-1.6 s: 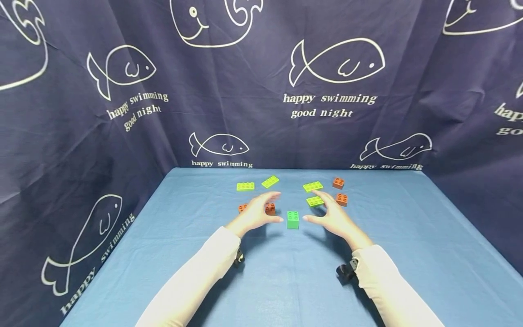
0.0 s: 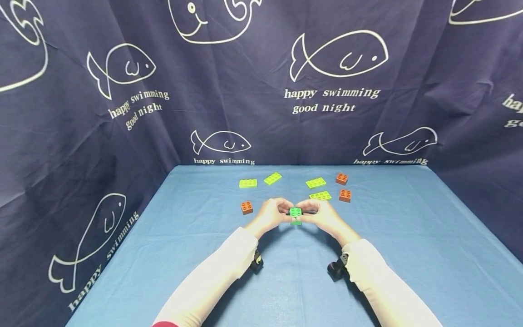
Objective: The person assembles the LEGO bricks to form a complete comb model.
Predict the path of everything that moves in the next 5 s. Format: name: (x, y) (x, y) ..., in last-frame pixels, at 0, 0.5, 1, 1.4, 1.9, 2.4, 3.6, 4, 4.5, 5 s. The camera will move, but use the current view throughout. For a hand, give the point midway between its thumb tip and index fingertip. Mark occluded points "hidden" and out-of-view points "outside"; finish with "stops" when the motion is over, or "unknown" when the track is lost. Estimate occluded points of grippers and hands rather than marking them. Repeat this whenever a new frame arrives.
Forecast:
left hand: (300, 214) (299, 214) (299, 214) (296, 211) (278, 197) (266, 196) (251, 204) (251, 209) (251, 209) (248, 207)

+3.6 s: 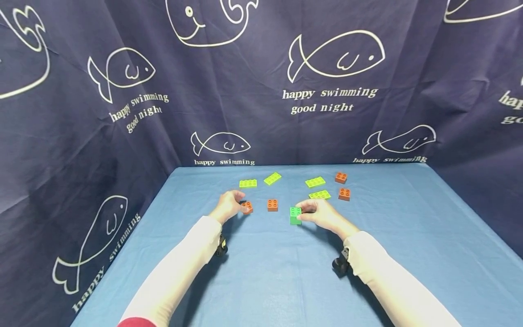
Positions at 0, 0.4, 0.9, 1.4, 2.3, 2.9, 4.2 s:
orange 2x2 brick: (247, 208) (247, 207) (246, 207) (245, 206) (256, 193) (280, 195) (293, 208)
left hand: (251, 204) (252, 209) (251, 209) (248, 207) (261, 192) (284, 194) (299, 209)

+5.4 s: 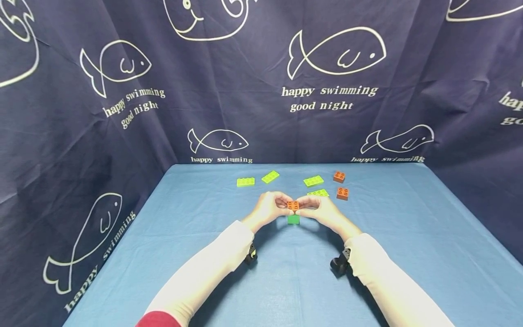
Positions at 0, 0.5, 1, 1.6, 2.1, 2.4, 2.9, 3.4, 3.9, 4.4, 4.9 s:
right hand: (301, 208) (301, 207) (301, 207) (301, 208) (301, 207) (308, 201) (318, 192) (321, 189) (320, 190) (321, 194) (322, 195)

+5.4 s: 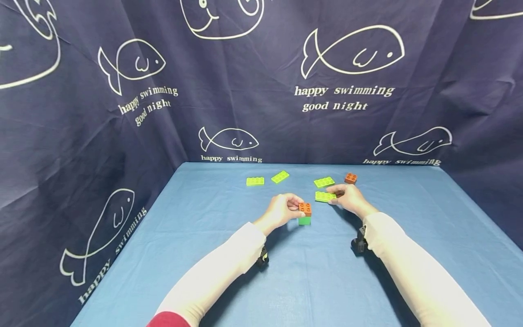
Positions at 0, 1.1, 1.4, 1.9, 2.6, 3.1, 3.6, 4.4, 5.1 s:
lime green 2x4 plate: (325, 197) (322, 193) (319, 193) (316, 199) (312, 205) stops
right hand: (334, 196) (329, 193) (328, 194) (323, 200) (320, 205) stops

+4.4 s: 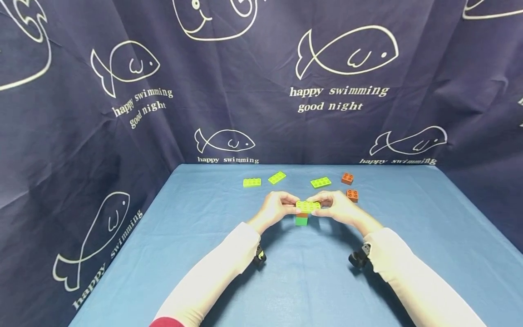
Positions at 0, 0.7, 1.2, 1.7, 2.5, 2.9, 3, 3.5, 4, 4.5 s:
orange 2x2 brick: hidden hidden hidden hidden (277, 205) (277, 206) (277, 205) (277, 205) (279, 200) (292, 195)
left hand: (306, 207) (306, 207) (306, 207) (304, 206) (286, 201) (284, 202) (283, 204) (282, 206) (284, 201) (298, 197)

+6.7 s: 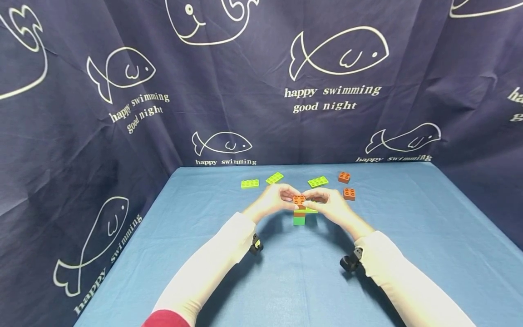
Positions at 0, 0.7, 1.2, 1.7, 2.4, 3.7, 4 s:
right hand: (308, 199) (307, 199) (307, 200) (310, 197) (320, 188) (322, 177) (324, 178)

